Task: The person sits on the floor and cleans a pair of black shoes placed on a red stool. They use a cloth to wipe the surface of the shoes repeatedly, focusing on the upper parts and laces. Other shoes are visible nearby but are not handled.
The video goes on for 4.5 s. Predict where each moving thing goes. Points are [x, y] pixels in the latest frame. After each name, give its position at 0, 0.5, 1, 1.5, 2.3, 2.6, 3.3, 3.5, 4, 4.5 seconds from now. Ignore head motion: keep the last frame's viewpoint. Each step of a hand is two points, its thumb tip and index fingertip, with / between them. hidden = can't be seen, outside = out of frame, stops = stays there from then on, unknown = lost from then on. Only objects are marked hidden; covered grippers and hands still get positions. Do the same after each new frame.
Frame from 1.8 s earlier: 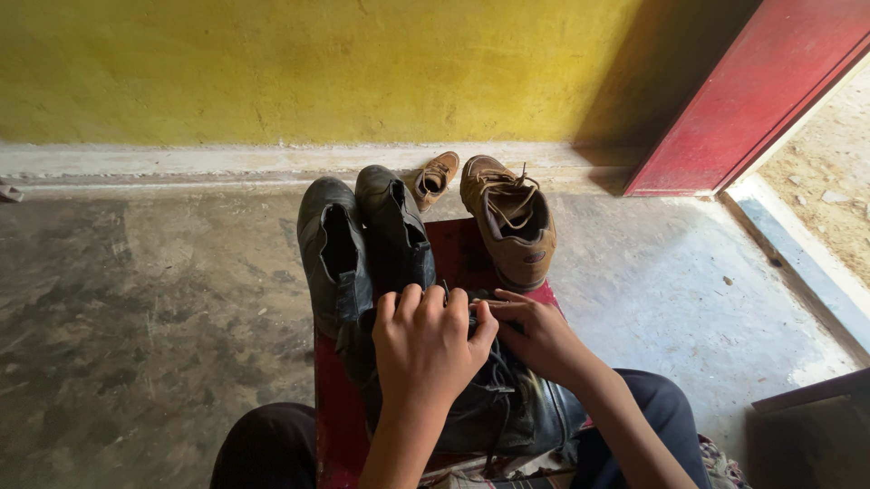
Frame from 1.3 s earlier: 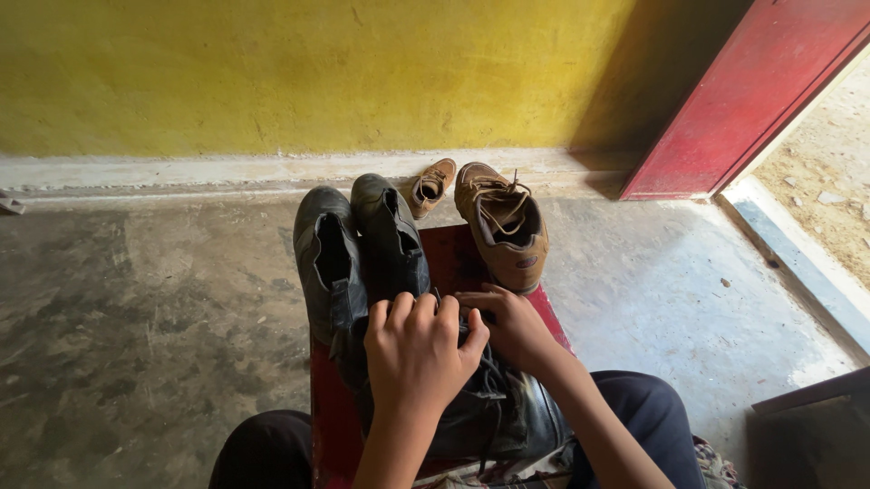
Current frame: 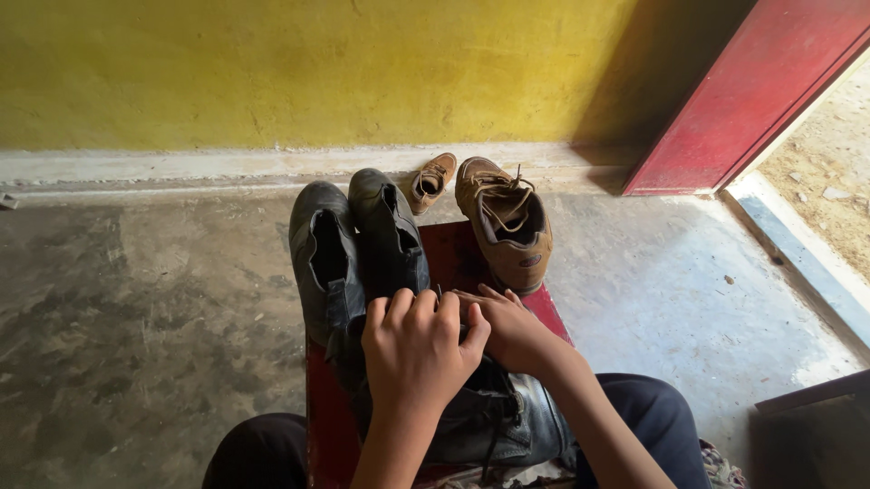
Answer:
black cloth: hidden [491, 311] [500, 315] [509, 319] [501, 319] [489, 307] [496, 307] [482, 296] [492, 303] [515, 326]
right hand: [465, 327]/[449, 295] [496, 332]/[481, 291] [473, 315]/[458, 294] [500, 333]/[493, 310] [495, 330]/[492, 313] [479, 309]/[472, 292] [490, 315]/[485, 292] [480, 303]/[472, 282] [486, 303]/[483, 286] [526, 337]/[514, 315]

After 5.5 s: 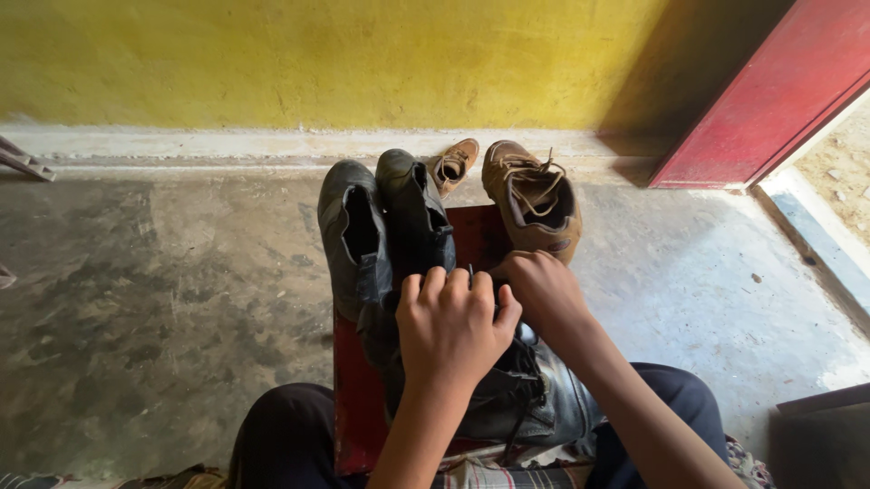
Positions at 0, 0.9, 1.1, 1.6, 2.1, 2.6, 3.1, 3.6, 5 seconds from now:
black cloth: [499, 281] [496, 279] [471, 266] [526, 301] [489, 273] [529, 305] [497, 277] [505, 276] [517, 295]
right hand: [505, 293]/[491, 281] [499, 290]/[490, 276] [476, 273]/[467, 261] [514, 304]/[514, 289] [486, 283]/[481, 271] [528, 314]/[529, 303] [499, 285]/[495, 276] [510, 288]/[515, 280] [514, 298]/[511, 292]

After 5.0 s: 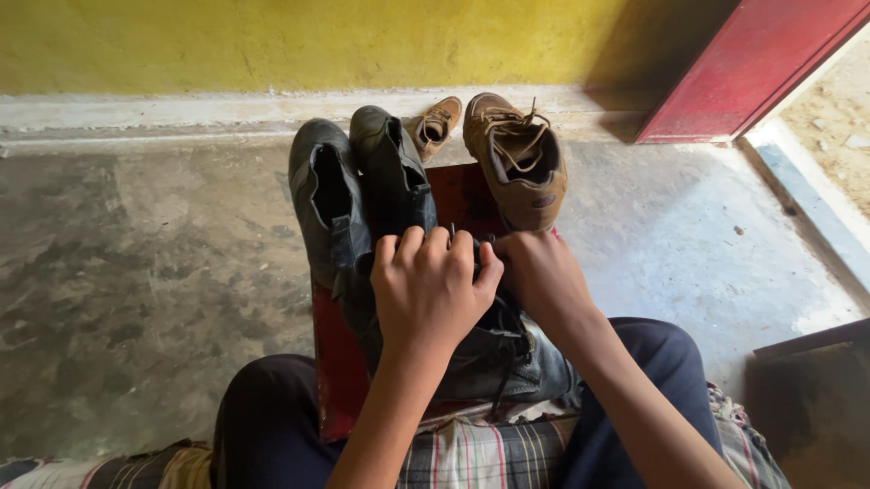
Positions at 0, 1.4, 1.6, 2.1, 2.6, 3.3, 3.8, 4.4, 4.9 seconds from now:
black cloth: [500, 258] [515, 274] [496, 249] [519, 269] [492, 246] [592, 319] [643, 419] [451, 394] [489, 391]
black lace-up ankle boot: [480, 359] [476, 362] [478, 363] [477, 364] [482, 363] [494, 403] [494, 403] [456, 363] [494, 352]
left hand: [482, 241]/[453, 267] [481, 242]/[454, 268] [482, 239]/[451, 270] [481, 243]/[451, 271] [480, 246]/[452, 272] [545, 324]/[539, 244] outside/[654, 432] [449, 406]/[452, 381] [468, 408]/[472, 384]
right hand: [497, 261]/[494, 255] [523, 280]/[502, 256] [497, 258]/[490, 246] [538, 300]/[509, 264] [503, 264]/[487, 239] [619, 318]/[625, 287] [660, 376]/[666, 291] [480, 362]/[468, 319] [521, 363]/[519, 308]

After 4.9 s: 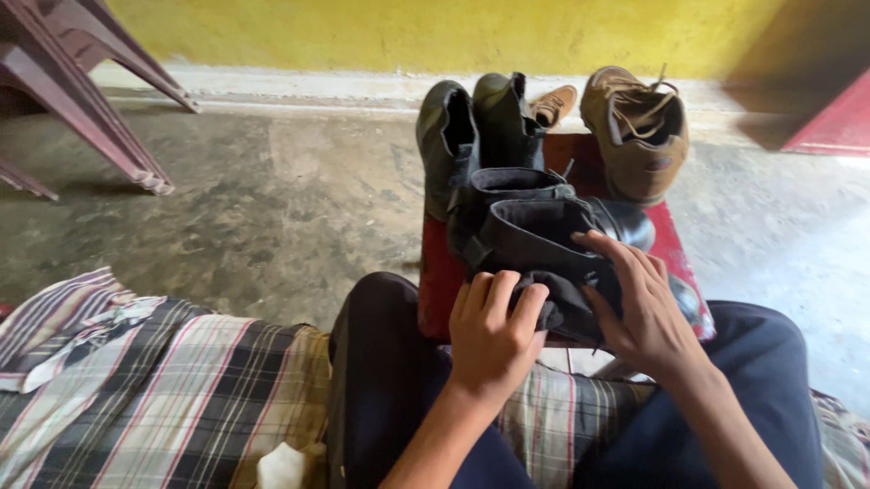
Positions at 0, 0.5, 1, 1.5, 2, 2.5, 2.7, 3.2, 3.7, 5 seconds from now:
black cloth: [555, 302] [518, 291] [547, 297] [561, 305] [570, 314] [574, 306] [558, 297] [575, 292] [574, 298] [590, 301]
black lace-up ankle boot: [564, 265] [557, 262] [551, 253] [542, 246] [541, 251] [541, 254] [541, 251] [540, 251] [540, 251] [543, 258]
left hand: [533, 317]/[540, 289] [507, 300]/[504, 279] [533, 300]/[530, 282] [548, 308]/[553, 288] [556, 317]/[560, 299] [563, 313]/[561, 289] [530, 307]/[529, 284] [537, 292]/[542, 282] [540, 302]/[543, 302] [563, 308]/[564, 312]
right hand: [588, 292]/[594, 236] [596, 296]/[617, 245] [601, 287]/[612, 240] [594, 281]/[603, 238] [577, 289]/[602, 241] [587, 297]/[602, 242] [592, 312]/[605, 245] [598, 292]/[604, 246] [597, 290]/[601, 249] [672, 268]/[635, 260]

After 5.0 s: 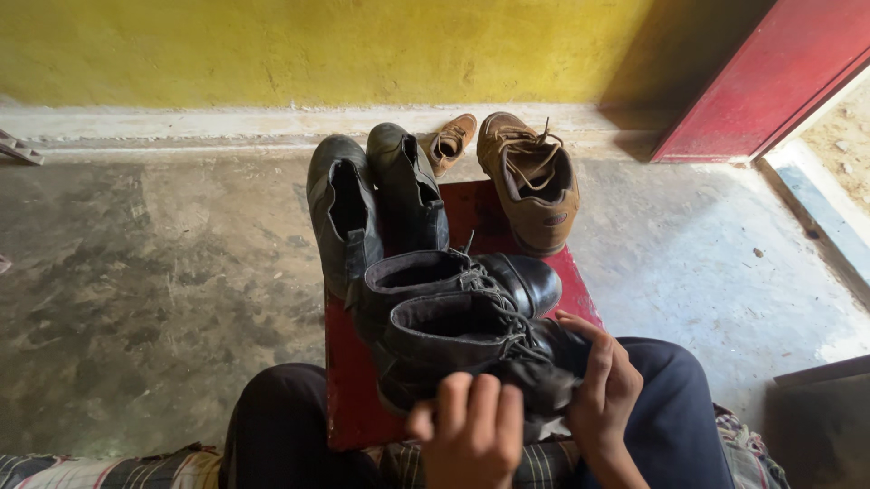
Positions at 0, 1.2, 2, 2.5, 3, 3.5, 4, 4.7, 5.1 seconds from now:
black cloth: [530, 388] [530, 383] [569, 380] [560, 332] [542, 334] [530, 288] [493, 254] [475, 261] [475, 268]
black lace-up ankle boot: [476, 348] [478, 345] [470, 340] [505, 367] [491, 372] [495, 379] [491, 377] [486, 376] [490, 384]
black lace-up ankle boot: [455, 283] [455, 283] [455, 283] [455, 283] [468, 288] [471, 289] [466, 295] [467, 298] [466, 306]
left hand: [503, 399]/[504, 405] [498, 383]/[504, 397] [581, 375]/[544, 335] [501, 303]/[454, 264] [470, 288]/[437, 289] [470, 289]/[435, 294] [468, 287]/[433, 293] stops
right hand: [606, 337]/[569, 324] [585, 330]/[566, 329] [575, 359]/[566, 328] [578, 354]/[583, 306] [541, 347]/[546, 313] [518, 285]/[514, 264] [497, 254]/[481, 235] [483, 259]/[467, 245] [487, 278]/[480, 215]

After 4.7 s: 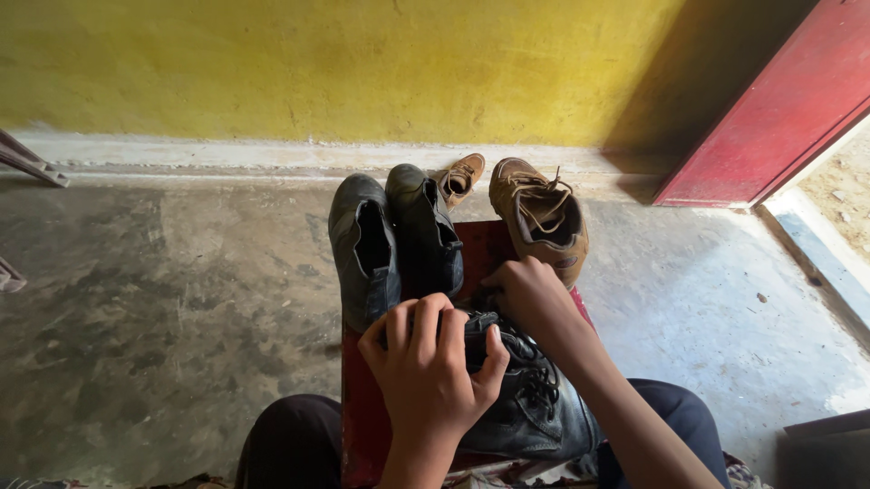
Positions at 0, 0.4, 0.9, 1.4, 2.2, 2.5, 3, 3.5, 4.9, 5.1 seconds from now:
black cloth: [489, 296] [489, 303] [509, 306] [490, 288] [506, 306] [499, 304] [524, 323] [520, 327] [509, 321] [524, 339]
black lace-up ankle boot: [484, 333] [486, 340] [487, 329] [484, 331] [473, 324] [470, 327] [478, 315] stops
right hand: [497, 294]/[483, 280] [501, 313]/[495, 251] [518, 311]/[512, 300] [491, 296]/[490, 279] [524, 308]/[529, 307] [525, 291]/[525, 292] [554, 304]/[552, 302] [547, 321]/[544, 321] [532, 308]/[529, 308] [550, 331]/[549, 331]

